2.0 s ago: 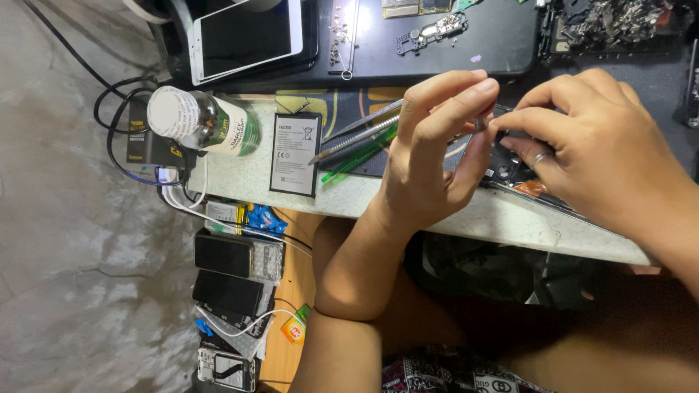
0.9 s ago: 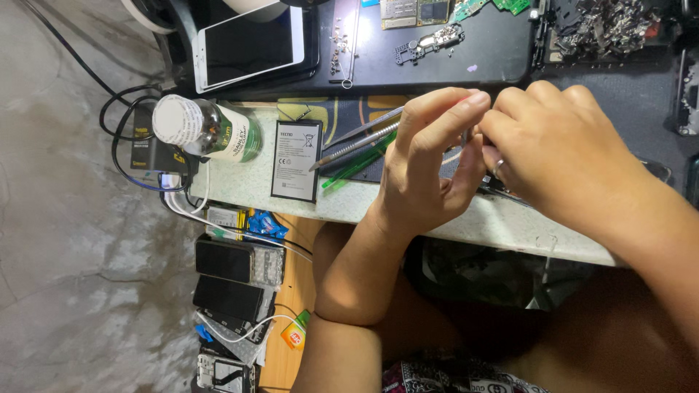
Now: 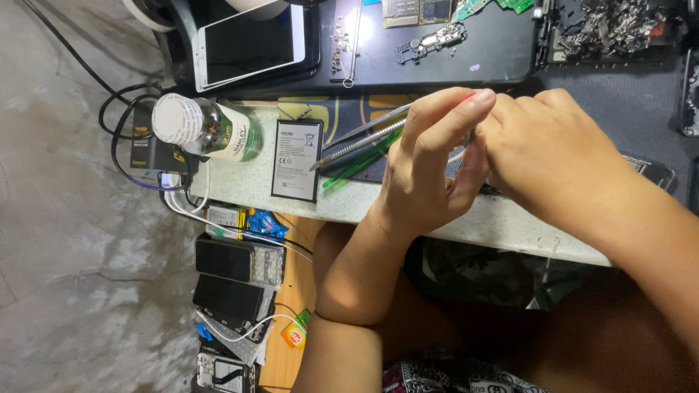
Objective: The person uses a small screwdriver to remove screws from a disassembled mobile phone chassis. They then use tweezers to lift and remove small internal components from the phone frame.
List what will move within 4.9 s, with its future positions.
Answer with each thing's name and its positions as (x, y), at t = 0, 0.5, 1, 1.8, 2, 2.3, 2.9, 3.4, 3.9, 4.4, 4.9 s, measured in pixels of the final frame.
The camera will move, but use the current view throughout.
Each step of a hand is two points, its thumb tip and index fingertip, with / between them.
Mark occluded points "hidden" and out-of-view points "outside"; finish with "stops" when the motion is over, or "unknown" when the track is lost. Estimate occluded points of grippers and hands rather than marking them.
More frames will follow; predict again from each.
small silver screwdriver with red cap: (469, 114) (471, 109) (471, 110) (472, 110) (468, 109) (408, 127) (423, 129) (425, 131) stops
left hand: (477, 130)/(477, 93) (481, 133)/(479, 93) (480, 131)/(481, 91) (481, 131)/(479, 92) (478, 132)/(466, 103) (436, 128)/(371, 110) (442, 130)/(382, 112) (444, 131)/(389, 115) (446, 130)/(390, 115) stops
right hand: (492, 149)/(492, 133) (495, 168)/(485, 141) (494, 169)/(484, 145) (493, 166)/(480, 140) (498, 154)/(492, 127) (481, 131)/(492, 121) (462, 140)/(471, 121) (461, 136)/(469, 121) (460, 142)/(466, 117) (463, 147)/(469, 118) (475, 144)/(487, 128)

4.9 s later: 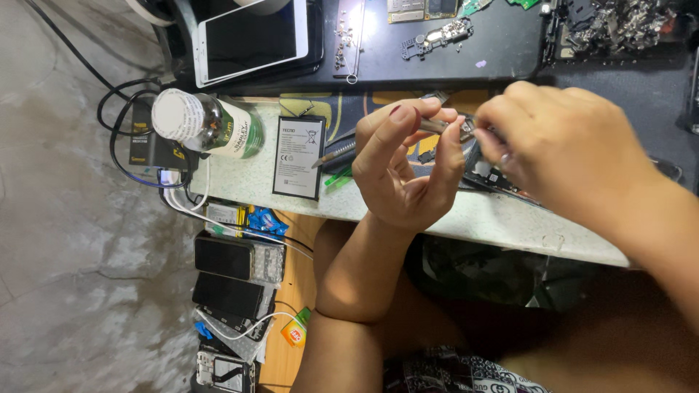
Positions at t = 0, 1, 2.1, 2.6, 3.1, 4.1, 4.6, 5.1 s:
small silver screwdriver with red cap: (433, 126) (514, 144) (538, 132) (547, 127) (558, 122) (550, 124) (560, 130) (559, 118)
left hand: (453, 127)/(397, 111) (535, 167)/(537, 143) (539, 158)/(558, 134) (539, 154)/(569, 129) (550, 153)/(581, 123) (547, 153)/(573, 121) (527, 158)/(577, 136) (544, 151)/(576, 122)
right hand: (478, 140)/(491, 123) (529, 208)/(551, 141) (533, 211)/(543, 147) (533, 212)/(546, 146) (536, 212)/(547, 146) (542, 215)/(552, 140) (542, 213)/(553, 147) (542, 213)/(546, 143)

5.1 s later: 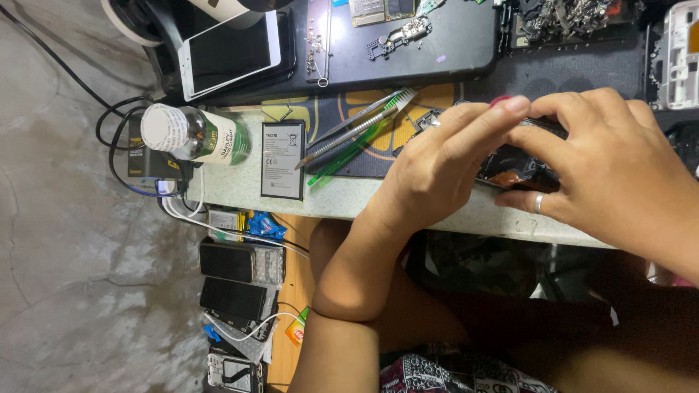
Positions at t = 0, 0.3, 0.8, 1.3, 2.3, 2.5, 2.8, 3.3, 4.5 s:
small silver screwdriver with red cap: (500, 104) (503, 108) (513, 114) (502, 111) (508, 115) (507, 114) (500, 113) (484, 118) (490, 120)
left hand: (497, 138)/(507, 106) (501, 138)/(515, 106) (493, 144)/(525, 118) (502, 141)/(517, 110) (490, 145)/(522, 117) (488, 144)/(521, 115) (499, 142)/(506, 113) (495, 132)/(486, 101) (499, 140)/(503, 115)
right hand: (517, 200)/(512, 131) (520, 200)/(517, 135) (521, 200)/(527, 137) (513, 201)/(524, 126) (519, 200)/(523, 132) (522, 201)/(522, 130) (524, 198)/(520, 130) (522, 200)/(510, 126) (525, 199)/(517, 130)

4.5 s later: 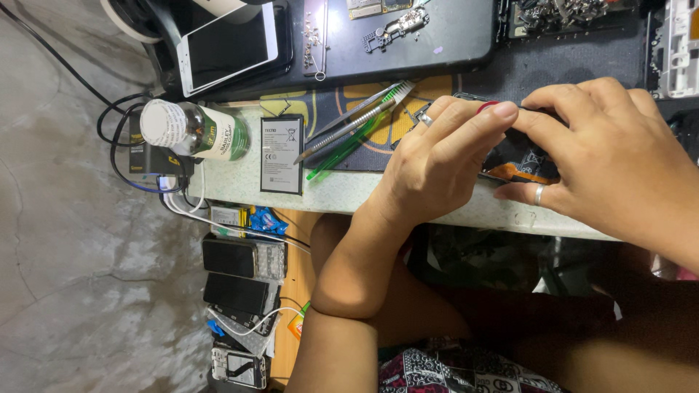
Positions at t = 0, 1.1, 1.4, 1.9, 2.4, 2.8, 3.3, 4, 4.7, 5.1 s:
small silver screwdriver with red cap: (488, 109) (499, 104) (496, 100) (496, 102) (489, 106) (500, 107) (501, 113) (481, 115) (469, 120) (459, 118)
left hand: (498, 130)/(499, 103) (500, 131)/(508, 104) (497, 133)/(501, 103) (504, 131)/(499, 104) (509, 135)/(497, 99) (505, 128)/(506, 104) (508, 139)/(506, 114) (498, 130)/(478, 90) (488, 129)/(460, 96) (478, 127)/(439, 99)
right hand: (527, 192)/(518, 121) (520, 190)/(522, 122) (517, 190)/(520, 118) (522, 190)/(519, 118) (512, 197)/(515, 117) (531, 192)/(519, 115) (522, 173)/(521, 119) (517, 159)/(515, 113) (513, 147)/(508, 116) (497, 144)/(500, 125)

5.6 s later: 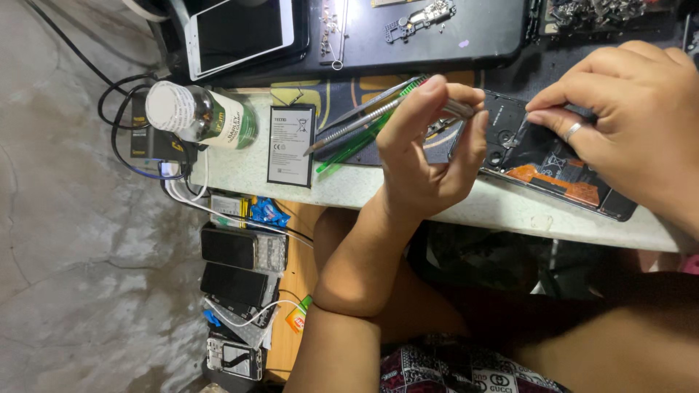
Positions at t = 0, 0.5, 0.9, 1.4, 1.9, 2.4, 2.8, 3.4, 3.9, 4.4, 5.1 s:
small silver screwdriver with red cap: (458, 109) (465, 106) (480, 107) (488, 121) (492, 109) (483, 111) (482, 107) (483, 104) (485, 106) (483, 104) (488, 112)
left hand: (482, 114)/(432, 83) (484, 109)/(455, 69) (497, 113)/(481, 70) (489, 130)/(492, 94) (494, 130)/(499, 97) (510, 128)/(504, 95) (497, 126)/(494, 97) (494, 119)/(497, 95) (497, 122)/(500, 97) (489, 125)/(498, 95) (492, 121)/(491, 84)
right hand: (532, 118)/(542, 107) (538, 124)/(539, 116) (543, 143)/(519, 135) (543, 162)/(513, 140) (544, 153)/(514, 137) (538, 151)/(510, 140) (540, 154)/(513, 138) (540, 155)/(513, 137) stops

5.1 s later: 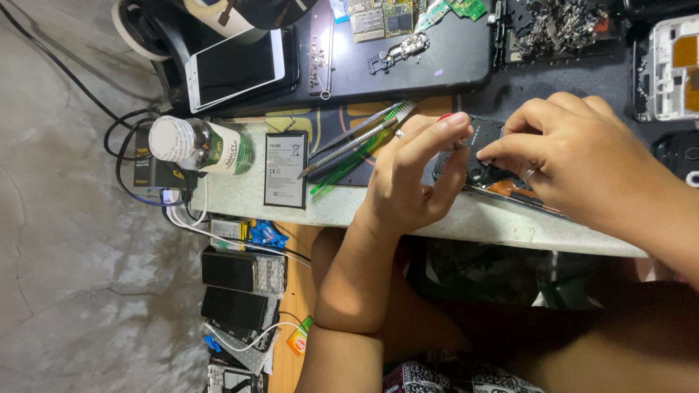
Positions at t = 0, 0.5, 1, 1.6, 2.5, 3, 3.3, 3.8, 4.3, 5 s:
small silver screwdriver with red cap: (457, 138) (445, 141) (447, 141) (450, 140) (451, 135) (461, 135) (439, 142) (398, 136) (365, 137) (369, 137)
black disassembled phone chassis: (521, 174) (521, 174) (521, 174) (521, 174) (521, 174) (521, 174) (521, 174) (520, 165) (528, 158) (530, 159)
left hand: (463, 144)/(454, 115) (457, 144)/(434, 121) (465, 144)/(440, 117) (465, 145)/(446, 124) (472, 147)/(456, 126) (465, 147)/(455, 114) (456, 144)/(424, 118) (428, 135)/(369, 117) (404, 135)/(321, 131) (406, 135)/(324, 131)
right hand: (514, 175)/(492, 159) (517, 173)/(490, 157) (517, 173)/(488, 155) (517, 173)/(489, 155) (510, 172)/(486, 156) (520, 173)/(488, 157) (513, 167)/(488, 152) (480, 173)/(473, 157) (476, 151)/(478, 152) (481, 154)/(483, 155)

